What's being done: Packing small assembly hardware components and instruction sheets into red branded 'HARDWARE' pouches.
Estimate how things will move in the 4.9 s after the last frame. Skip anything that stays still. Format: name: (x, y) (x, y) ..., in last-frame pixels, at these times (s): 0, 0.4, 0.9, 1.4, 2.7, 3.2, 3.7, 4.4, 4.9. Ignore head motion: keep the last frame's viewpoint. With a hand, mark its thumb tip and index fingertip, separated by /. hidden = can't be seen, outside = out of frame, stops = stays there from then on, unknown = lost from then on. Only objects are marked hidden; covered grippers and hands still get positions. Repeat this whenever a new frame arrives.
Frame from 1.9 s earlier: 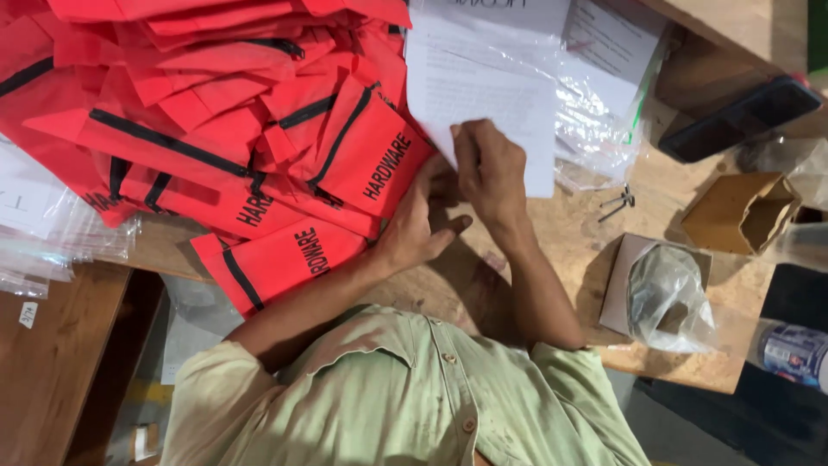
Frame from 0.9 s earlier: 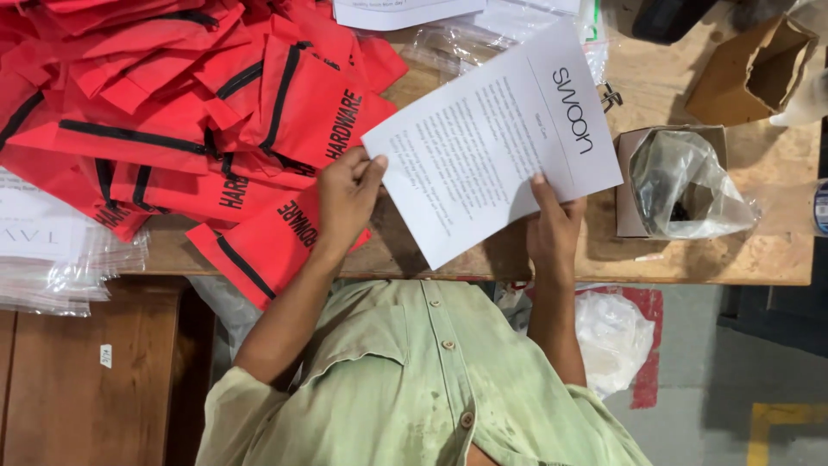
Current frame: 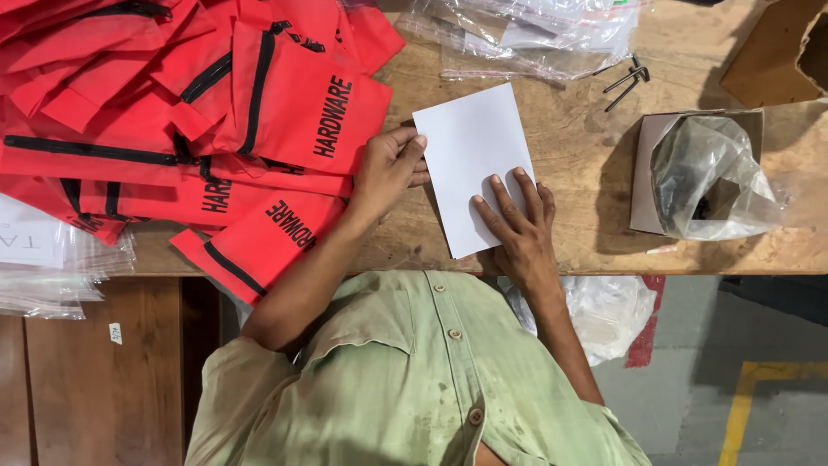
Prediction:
white printed instruction sheet: (474, 168) (475, 169) (477, 169) (472, 186) (470, 204) (517, 143) (472, 147) (470, 161) (473, 163)
left hand: (423, 137)/(435, 140) (425, 140)/(436, 140) (428, 141)/(437, 140) (425, 144)/(431, 105) (420, 149)/(444, 122) (487, 238)/(507, 212) (453, 220)/(453, 204) (460, 224)/(436, 167) (448, 206)/(437, 164)
right hand: (489, 231)/(475, 200) (505, 231)/(483, 199) (494, 248)/(485, 201) (470, 176)/(495, 124) (536, 228)/(542, 187) (526, 195)/(514, 189) (487, 201)/(481, 176) (510, 211)/(489, 185) (513, 209)/(493, 192)

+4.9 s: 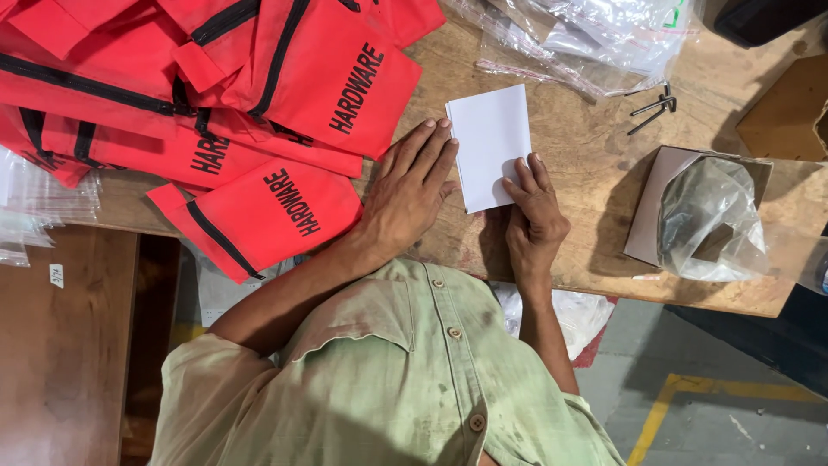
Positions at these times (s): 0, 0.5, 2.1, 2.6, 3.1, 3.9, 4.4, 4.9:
white printed instruction sheet: (490, 146) (491, 145) (493, 160) (501, 155) (498, 160) (501, 161) (498, 154) (494, 166)
left hand: (457, 188)/(452, 141) (458, 186)/(459, 142) (495, 182)/(532, 156) (499, 175)/(539, 149) (493, 180)/(536, 153) (482, 181)/(539, 155) (482, 172)/(534, 146) (504, 138)/(522, 95)
right hand: (521, 202)/(505, 181) (519, 204)/(501, 186) (672, 113)/(705, 99) unknown

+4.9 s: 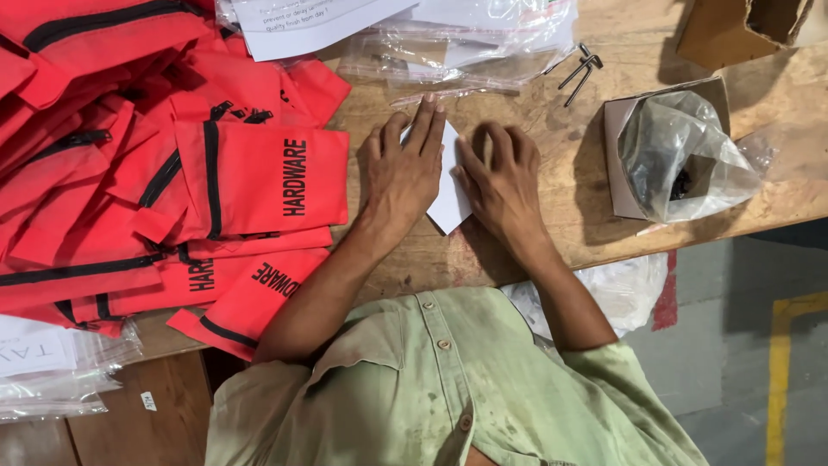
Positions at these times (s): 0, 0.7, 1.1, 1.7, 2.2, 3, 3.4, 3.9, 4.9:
white printed instruction sheet: (440, 179) (458, 172) (476, 195) (475, 187) (470, 187) (501, 209) (516, 238) (542, 188) (589, 147)
red HARDWARE zip pouch: hidden hidden hidden hidden hidden hidden (488, 84) (507, 86) (510, 98)
left hand: (439, 151)/(437, 110) (432, 155)/(456, 119) (442, 159)/(461, 151) (459, 155)/(452, 155) (446, 172)/(456, 161) (513, 177)/(510, 173) (510, 207)/(502, 196) (524, 158)/(516, 152) (543, 141)/(548, 126)
right hand: (457, 170)/(462, 140) (486, 183)/(503, 170) (510, 176)/(514, 170) (540, 101)/(547, 99) outside (270, 31)/(267, 24) (521, 103)/(513, 88) (595, 161)/(596, 113) (606, 144)/(602, 129)

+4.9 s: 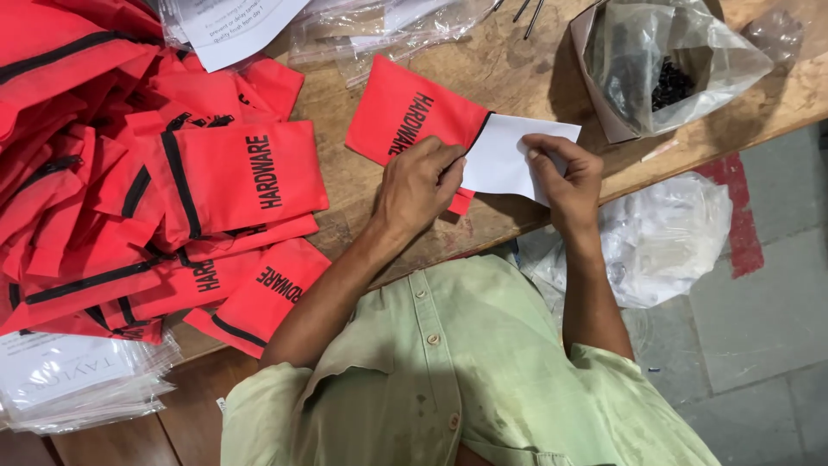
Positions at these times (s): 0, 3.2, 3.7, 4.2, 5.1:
red HARDWARE zip pouch: (417, 127) hidden hidden (424, 42) (350, 113)

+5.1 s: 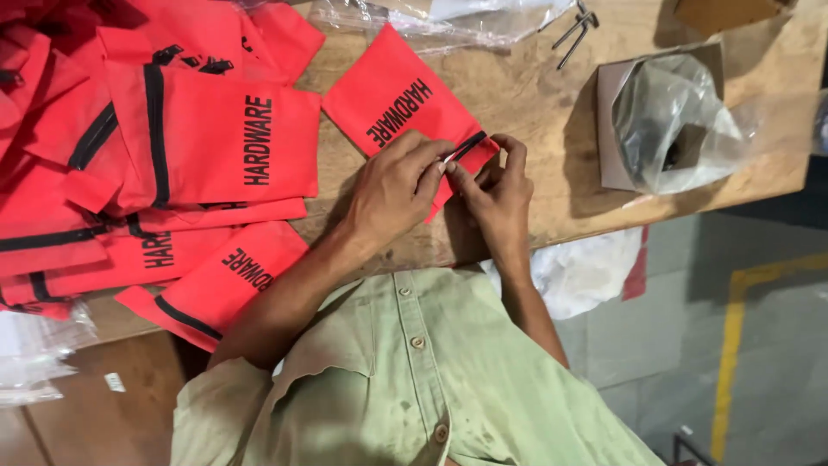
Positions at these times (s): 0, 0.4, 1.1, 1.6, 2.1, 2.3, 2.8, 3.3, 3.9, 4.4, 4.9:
white printed instruction sheet: hidden hidden (458, 170) (450, 172) (447, 170) (448, 171) (445, 170) (444, 166) (441, 163) (438, 160) hidden
red HARDWARE zip pouch: (406, 114) (412, 124) (420, 136) (419, 135) (413, 132) (416, 133) (413, 129) (412, 126) (403, 122) (408, 124) (417, 121)
dark metal Allen key: (572, 48) (572, 48) hidden hidden hidden (571, 58) (559, 120) hidden hidden hidden hidden
left hand: (440, 168)/(449, 146) (442, 168)/(449, 152) (439, 171)/(451, 159) (434, 171)/(447, 159) (431, 163)/(440, 154) (431, 167)/(440, 153) (432, 164)/(437, 147) (436, 167)/(437, 145) (433, 168)/(431, 137) (418, 157)/(414, 122) (442, 161)/(443, 139)
right hand: (457, 166)/(495, 141) (454, 167)/(481, 143) (447, 172)/(479, 150) (453, 175)/(470, 169) (538, 81)/(558, 66) (552, 70)/(574, 55) (552, 139)/(559, 152) (460, 174)/(467, 165) (446, 157)/(467, 142) (678, 172)/(674, 143) (650, 146)/(648, 132)

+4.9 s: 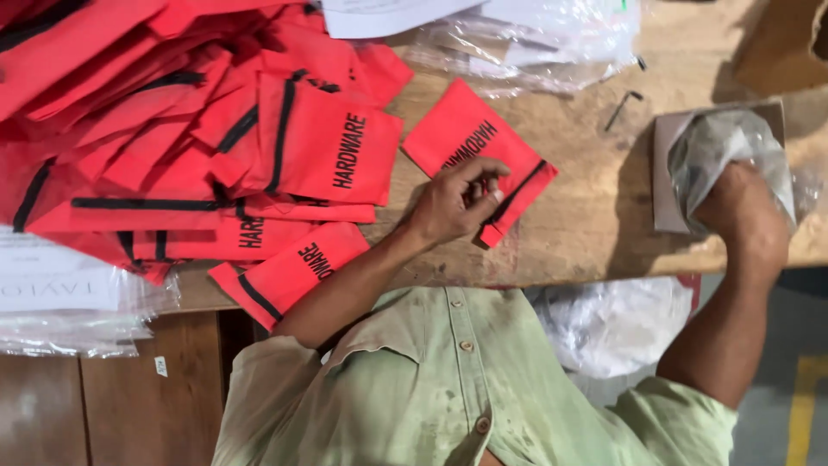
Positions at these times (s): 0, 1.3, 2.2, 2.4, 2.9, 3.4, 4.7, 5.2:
bunch of small black screws: hidden hidden (475, 186) (474, 184) (461, 173) hidden hidden hidden
left hand: (499, 193)/(502, 173) (441, 139)/(491, 141) (466, 165)/(499, 161) (474, 176)/(490, 154) (458, 163)/(469, 142) (511, 175)/(518, 185) unknown
right hand: (709, 201)/(707, 187) (612, 173)/(611, 148) (549, 305)/(550, 297) (513, 299)/(509, 292) (504, 299)/(500, 298) (491, 306)/(487, 305) (480, 258)/(494, 254) (471, 261)/(477, 258)

